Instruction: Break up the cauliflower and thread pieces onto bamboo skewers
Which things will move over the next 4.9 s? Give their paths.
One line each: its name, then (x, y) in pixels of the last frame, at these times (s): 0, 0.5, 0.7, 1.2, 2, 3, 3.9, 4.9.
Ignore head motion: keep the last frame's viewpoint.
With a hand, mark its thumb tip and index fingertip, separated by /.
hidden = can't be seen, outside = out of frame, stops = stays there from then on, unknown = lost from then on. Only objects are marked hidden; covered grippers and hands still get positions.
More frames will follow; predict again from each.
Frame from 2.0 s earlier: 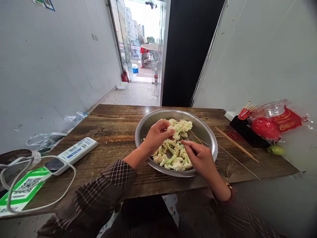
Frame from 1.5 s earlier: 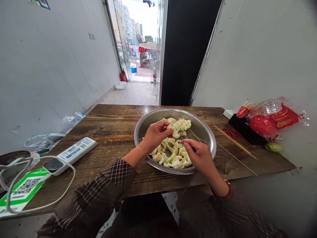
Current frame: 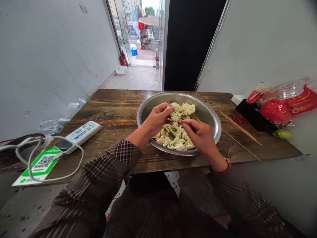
bamboo skewer: (180, 123) (185, 121) (197, 119) (201, 119) (198, 120) (192, 126) stops
small cauliflower floret: (175, 116) (181, 121) (192, 116) (195, 116) (192, 116) (186, 122) (183, 125) (184, 123)
large cauliflower floret: hidden hidden hidden hidden (177, 110) (172, 107) (172, 105) (171, 102)
left hand: (176, 109)/(173, 113) (183, 112)/(183, 114) (181, 112)/(182, 113) (175, 128)/(178, 128) (180, 110)/(181, 107) (172, 113)/(175, 97) (172, 105)/(169, 101) (174, 106)/(170, 107)
right hand: (184, 126)/(178, 124) (188, 124)/(182, 122) (198, 122)/(193, 119) (202, 122)/(196, 119) (200, 123)/(194, 122) (193, 128)/(188, 127) stops

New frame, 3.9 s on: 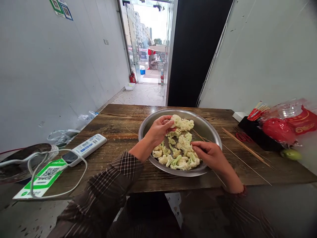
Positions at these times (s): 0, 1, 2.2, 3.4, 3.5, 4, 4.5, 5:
left hand: (175, 122)/(172, 118) (176, 122)/(173, 123) (172, 121)/(171, 123) (178, 125)/(176, 126) stops

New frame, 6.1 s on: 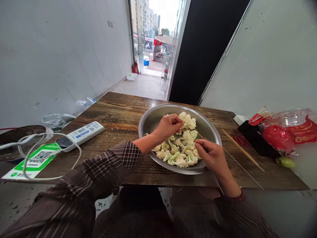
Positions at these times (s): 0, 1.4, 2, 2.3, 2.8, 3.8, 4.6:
large cauliflower floret: (184, 120) (184, 119) (188, 121) (191, 118) (187, 115) (197, 123) (194, 121)
left hand: (184, 125)/(181, 125) (185, 117)/(185, 115) (189, 118)/(187, 116) (191, 115)/(188, 118) (188, 112)/(185, 118) (198, 122)/(194, 128) (194, 119)/(195, 124)

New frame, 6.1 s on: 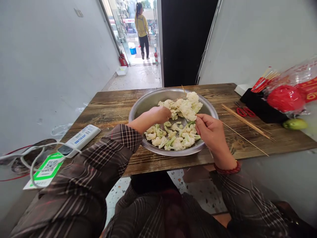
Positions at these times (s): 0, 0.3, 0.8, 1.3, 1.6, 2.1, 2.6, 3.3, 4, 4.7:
bamboo skewer: (196, 118) (195, 118) (194, 117) (191, 117) (191, 118) (189, 119) stops
small cauliflower floret: (189, 113) (189, 114) (189, 113) (185, 114) (184, 114) (183, 116) stops
large cauliflower floret: (192, 100) (191, 101) (190, 101) (184, 103) (185, 103) (182, 105) stops
slender cauliflower floret: hidden hidden (165, 104) (167, 99) (169, 96) (167, 93) (164, 93) (164, 94) (166, 94) (169, 95)
left hand: (169, 116)/(170, 114) (167, 121)/(167, 119) (173, 96)/(167, 102) (169, 99)/(173, 97) (172, 99)/(173, 94) (166, 88)/(170, 90) (167, 92)/(165, 92) (167, 94)/(163, 92) unknown
right hand: (196, 119)/(190, 120) (196, 119)/(190, 120) (195, 119)/(189, 121) (191, 121)/(187, 123) (191, 121)/(187, 123) (189, 121)/(185, 125) (188, 123)/(184, 126) (188, 123)/(184, 125) (188, 123)/(184, 126) (188, 123)/(186, 127)

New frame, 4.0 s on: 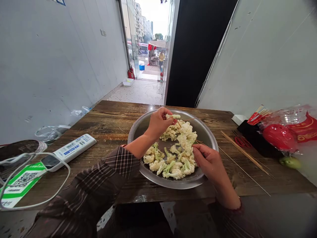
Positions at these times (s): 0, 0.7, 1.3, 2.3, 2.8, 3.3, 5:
bamboo skewer: (192, 146) (193, 146) (194, 144) (191, 142) (192, 142) (198, 138) (196, 142)
small cauliflower floret: (186, 142) (187, 142) (189, 140) (185, 139) (187, 139) (193, 134) (191, 138)
large cauliflower floret: (186, 130) (188, 130) (189, 129) (187, 128) (188, 129) (194, 124) (193, 126)
slender cauliflower floret: (175, 117) (177, 118) (179, 124) (179, 127) (179, 130) (185, 124) (185, 127)
right hand: (193, 149)/(188, 151) (194, 149)/(190, 152) (195, 148)/(191, 151) (192, 147)/(188, 145) (193, 147)/(188, 145) (198, 142)/(193, 141) (197, 145)/(193, 142)

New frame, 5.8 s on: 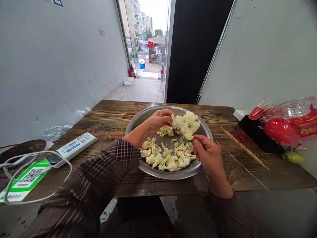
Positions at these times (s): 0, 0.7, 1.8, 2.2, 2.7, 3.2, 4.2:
small cauliflower floret: (188, 132) (182, 135) stops
large cauliflower floret: (191, 121) (182, 126) (181, 126) (181, 126) (182, 127) stops
slender cauliflower floret: (181, 122) (175, 125) (175, 125) (175, 125) (176, 126) stops
round cauliflower floret: (174, 119) (173, 112) (171, 109) (171, 108) (173, 110) (174, 112) (177, 117)
left hand: (174, 121)/(175, 119) (170, 111)/(170, 110) (168, 109)/(165, 109) (168, 109)/(166, 110) (170, 111)/(167, 112) (172, 114)/(169, 115) (178, 117)/(174, 120)
right hand: (194, 140)/(189, 139) (188, 143)/(184, 143) (188, 143)/(185, 142) (188, 143)/(184, 142) (189, 143)/(186, 143) (190, 144)/(187, 145) (190, 142)/(186, 142)

